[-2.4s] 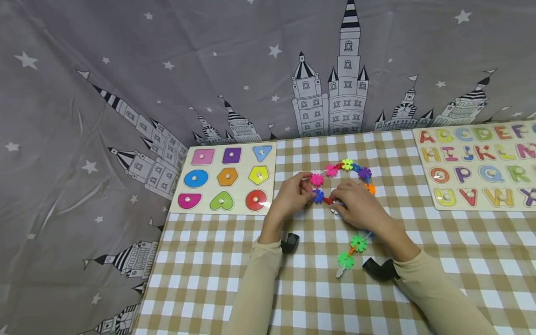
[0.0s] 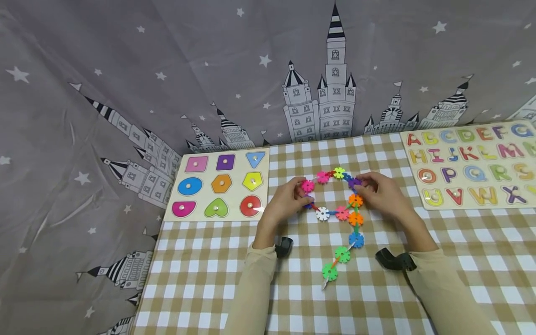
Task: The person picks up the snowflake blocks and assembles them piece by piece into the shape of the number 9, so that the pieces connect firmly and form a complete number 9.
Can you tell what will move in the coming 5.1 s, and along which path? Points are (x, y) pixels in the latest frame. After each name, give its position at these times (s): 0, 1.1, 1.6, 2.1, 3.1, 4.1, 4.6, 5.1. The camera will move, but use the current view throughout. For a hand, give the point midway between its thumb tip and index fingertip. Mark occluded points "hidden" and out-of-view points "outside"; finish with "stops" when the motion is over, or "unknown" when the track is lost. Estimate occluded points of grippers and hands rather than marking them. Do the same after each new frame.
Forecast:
left hand: (300, 189) (302, 194) (306, 179) (310, 186) (316, 187) (309, 189) (301, 192) (293, 227)
right hand: (345, 183) (345, 183) (340, 182) (340, 185) (333, 193) (336, 198) (337, 198) (328, 216)

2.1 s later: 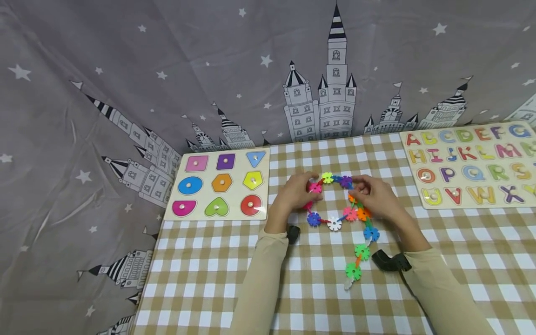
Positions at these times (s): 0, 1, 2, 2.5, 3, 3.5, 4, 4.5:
left hand: (310, 186) (317, 186) (310, 188) (301, 191) (294, 226) (298, 227) stops
right hand: (340, 185) (333, 192) (337, 197) (338, 197) (329, 215) (318, 227) (313, 230) (313, 231)

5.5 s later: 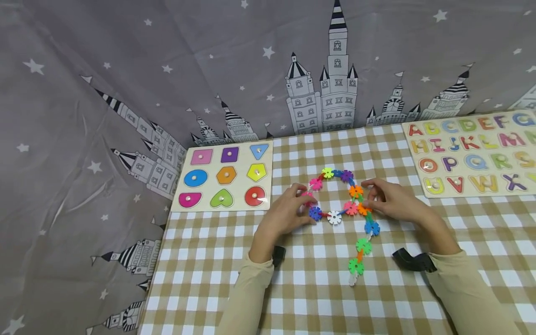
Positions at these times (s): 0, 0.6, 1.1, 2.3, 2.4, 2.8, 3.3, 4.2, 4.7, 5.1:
left hand: (306, 212) (332, 209) (340, 203) (321, 210) (322, 211) (321, 209) (296, 181) (301, 190) stops
right hand: (350, 194) (363, 229) (358, 218) (347, 201) (346, 202) (345, 204) (345, 203) (343, 190) (306, 182) (304, 189)

